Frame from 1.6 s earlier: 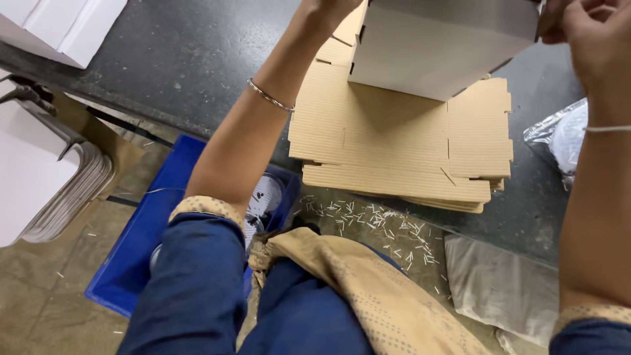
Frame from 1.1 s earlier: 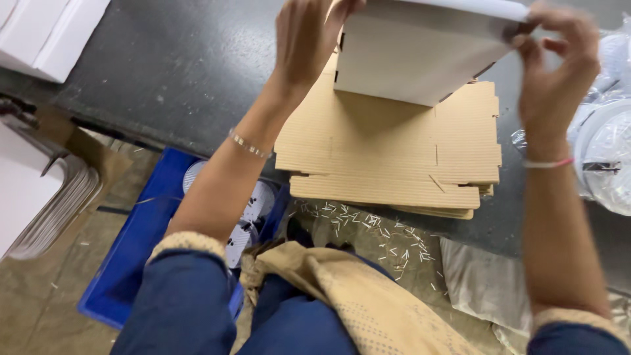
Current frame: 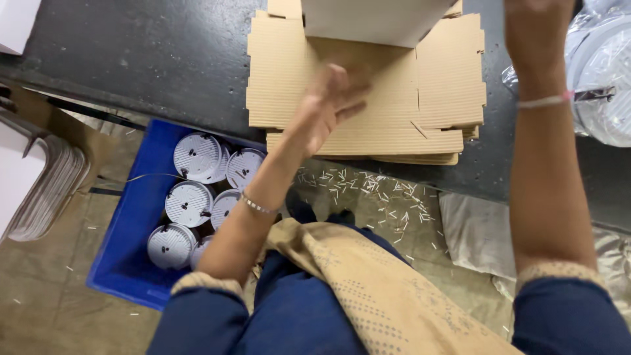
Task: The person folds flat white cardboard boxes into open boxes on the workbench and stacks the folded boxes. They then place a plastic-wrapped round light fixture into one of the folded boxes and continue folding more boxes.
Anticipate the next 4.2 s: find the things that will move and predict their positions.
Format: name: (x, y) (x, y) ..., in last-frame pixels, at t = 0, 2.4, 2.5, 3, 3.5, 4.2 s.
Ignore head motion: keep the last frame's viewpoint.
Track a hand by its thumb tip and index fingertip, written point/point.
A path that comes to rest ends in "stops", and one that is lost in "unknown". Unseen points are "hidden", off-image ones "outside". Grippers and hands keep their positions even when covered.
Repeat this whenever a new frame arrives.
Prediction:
white cardboard box: (375, 18) outside outside hidden hidden hidden
white cardboard box: (370, 77) (370, 77) (370, 77) (365, 70) stops
left hand: (349, 79)/(363, 58) outside (151, 42)/(131, 27) (268, 109)/(249, 91) (261, 115)/(265, 105) (341, 96)/(333, 81)
right hand: outside/(509, 2) (402, 87)/(410, 83) (434, 94)/(454, 82) (453, 118)/(496, 102) (489, 109)/(476, 95) (403, 93)/(396, 91)

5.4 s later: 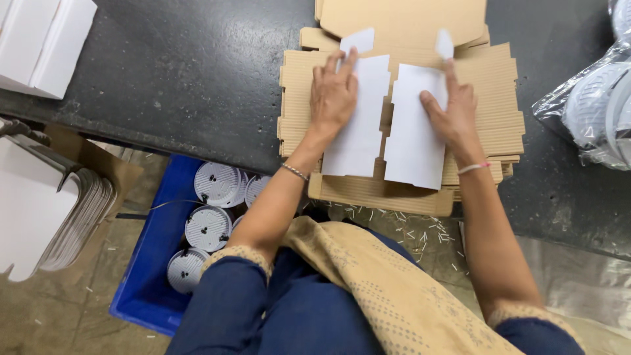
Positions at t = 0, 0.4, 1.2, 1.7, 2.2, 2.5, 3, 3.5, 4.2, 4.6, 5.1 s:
white cardboard box: (391, 99) (382, 105) (385, 119) (388, 130) (391, 116) (396, 93) (398, 136) (389, 136) (386, 133) (387, 129) (399, 103)
left hand: (354, 75)/(351, 48) (347, 30)/(348, 45) (316, 185)/(305, 166) (366, 191)/(360, 164) (358, 169)/(357, 148) (294, 134)/(301, 111) (304, 61)/(336, 63) (293, 64)/(332, 66) (296, 64)/(334, 66) (297, 64)/(333, 80) (333, 89)/(329, 63)
right hand: (420, 98)/(451, 61) (431, 63)/(437, 70) unknown

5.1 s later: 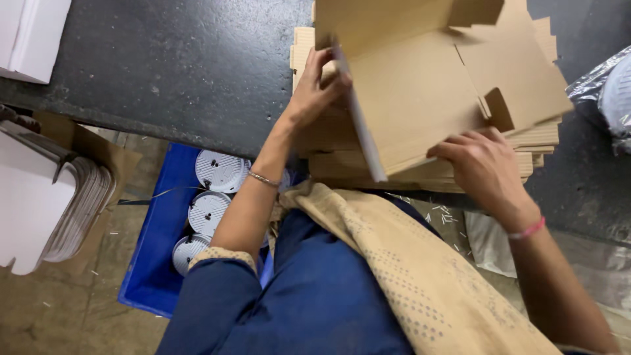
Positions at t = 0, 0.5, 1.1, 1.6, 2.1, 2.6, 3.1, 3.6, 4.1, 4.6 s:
white cardboard box: (414, 89) (426, 86) (428, 94) (453, 89) (454, 72) (402, 91) (414, 80) (424, 78) (417, 72) (413, 63)
left hand: (346, 75)/(339, 44) (375, 75)/(336, 48) (350, 72)/(331, 46) (435, 143)/(416, 109) (410, 127)/(403, 114) (408, 161)/(408, 129) (344, 124)/(359, 116) (408, 167)/(388, 125) (403, 147)/(393, 129) (390, 104)/(378, 85)
right hand: (449, 158)/(429, 156) (416, 173)/(403, 155) (400, 172)/(410, 149) (454, 140)/(456, 126) (433, 135)/(446, 128) (544, 123)/(513, 98) (486, 136)/(486, 126) (497, 129)/(481, 113) (470, 122)/(447, 108) (457, 95)/(450, 71)

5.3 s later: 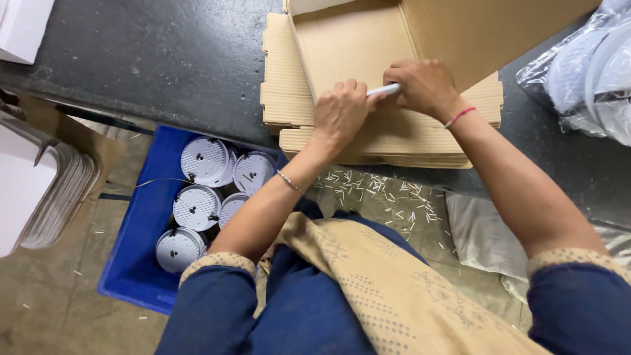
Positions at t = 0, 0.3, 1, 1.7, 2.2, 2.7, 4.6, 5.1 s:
white cardboard box: (370, 47) (379, 46) (360, 70) (362, 66) (363, 68) (364, 71) outside outside
plastic-wrapped round light fixture: (611, 84) (611, 84) outside (362, 79) (362, 85) (362, 85) hidden hidden
left hand: (383, 98)/(357, 99) (384, 105)/(374, 81) (409, 135)/(404, 122) (271, 70)/(263, 58) unknown
right hand: (380, 101)/(394, 89) (388, 101)/(402, 74) (572, 112)/(608, 92) (376, 134)/(363, 103) unknown

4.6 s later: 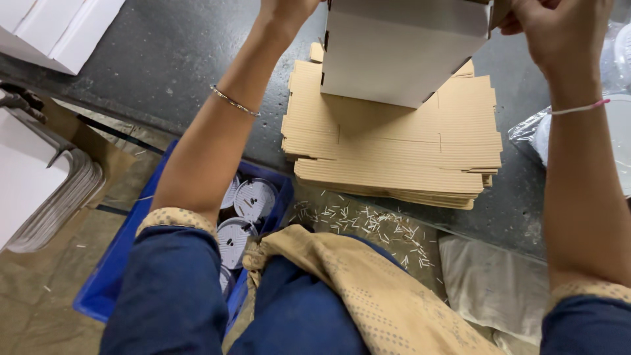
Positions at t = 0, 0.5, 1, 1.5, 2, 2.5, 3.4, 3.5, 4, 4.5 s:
white cardboard box: (399, 49) (396, 48) (400, 37) (391, 49) (395, 68) (354, 126) (133, 41) (128, 38) (151, 62) (151, 62)
right hand: (524, 2)/(514, 5) (518, 14)/(514, 21) (499, 37)/(501, 18) (482, 54)/(483, 32) (494, 50)/(487, 48) (440, 131)/(449, 121) (443, 131)/(451, 125) (441, 130)/(449, 125) (439, 133)/(454, 117) (449, 142)/(491, 134)

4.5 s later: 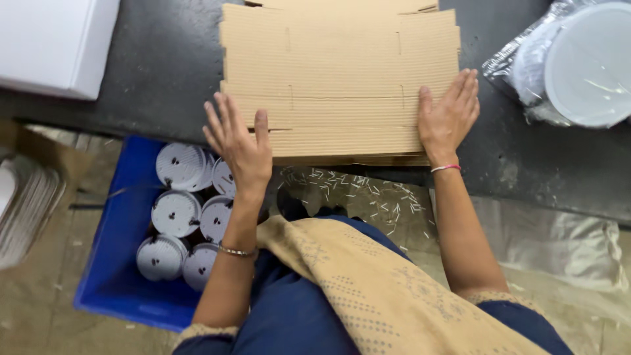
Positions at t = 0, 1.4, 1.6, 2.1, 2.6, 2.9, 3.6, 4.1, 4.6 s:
white cardboard box: (343, 67) (357, 59) (358, 61) (357, 62) (352, 65) (363, 63) (352, 56) (349, 63) (347, 76)
left hand: (264, 113)/(226, 94) (246, 92)/(229, 74) (249, 98)/(232, 79) (258, 98)/(224, 79) (260, 114)/(264, 100) (319, 121)/(302, 85) outside/(294, 11) (316, 12)/(308, 9) (229, 31)/(240, 33)
right hand: (422, 89)/(468, 71) (435, 88)/(473, 64) (452, 79)/(477, 54) (470, 104)/(455, 87) (471, 108)/(468, 94) (391, 115)/(411, 81) (405, 12)/(408, 12) (377, 23)/(387, 19) (467, 16)/(440, 27)

